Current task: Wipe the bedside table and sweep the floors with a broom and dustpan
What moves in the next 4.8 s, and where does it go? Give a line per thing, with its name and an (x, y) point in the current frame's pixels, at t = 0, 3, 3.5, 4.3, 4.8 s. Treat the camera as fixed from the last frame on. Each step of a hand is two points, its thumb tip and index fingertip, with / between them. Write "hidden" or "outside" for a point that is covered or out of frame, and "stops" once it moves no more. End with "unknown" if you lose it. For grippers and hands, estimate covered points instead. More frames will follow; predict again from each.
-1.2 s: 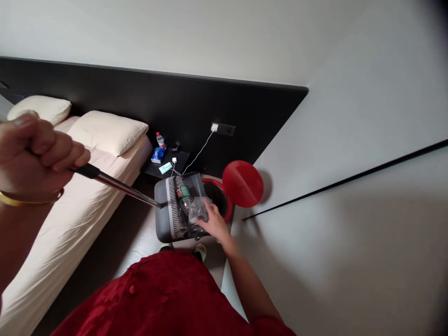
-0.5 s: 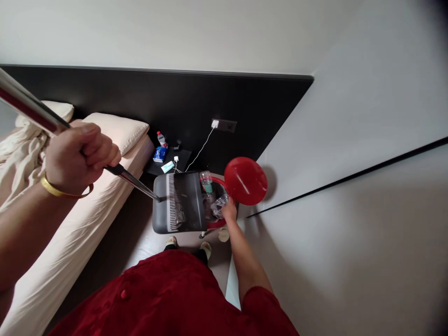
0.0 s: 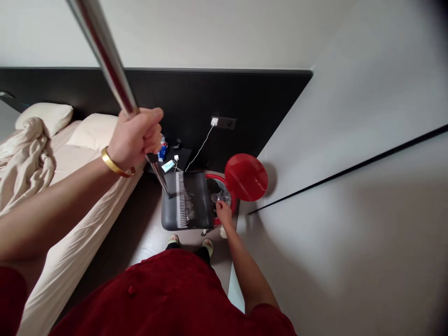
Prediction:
grey long-handled dustpan: (187, 201) (208, 177) (210, 173) (211, 174) (219, 174)
left hand: (164, 116)/(141, 134) (169, 219)/(167, 217) (171, 223)/(162, 226) (176, 219)/(170, 224) (177, 225)/(171, 230)
right hand: (217, 204)/(215, 202) (226, 183)/(226, 180) (226, 186)/(225, 186) (218, 187)/(219, 183) (199, 201)/(196, 200)

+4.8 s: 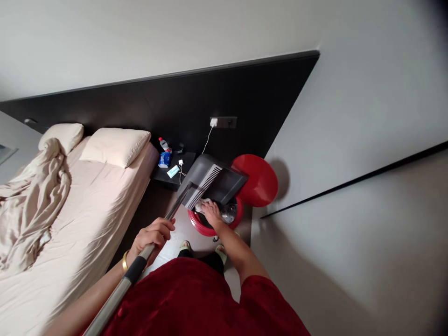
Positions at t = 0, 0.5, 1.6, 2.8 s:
grey long-handled dustpan: (212, 183) (204, 183) (209, 185) (191, 183)
crumpled white tissue: (200, 206) hidden (214, 167) (211, 190)
left hand: (164, 246)/(160, 251) (158, 240)/(153, 245) (159, 243)/(157, 247) (141, 222)/(131, 232)

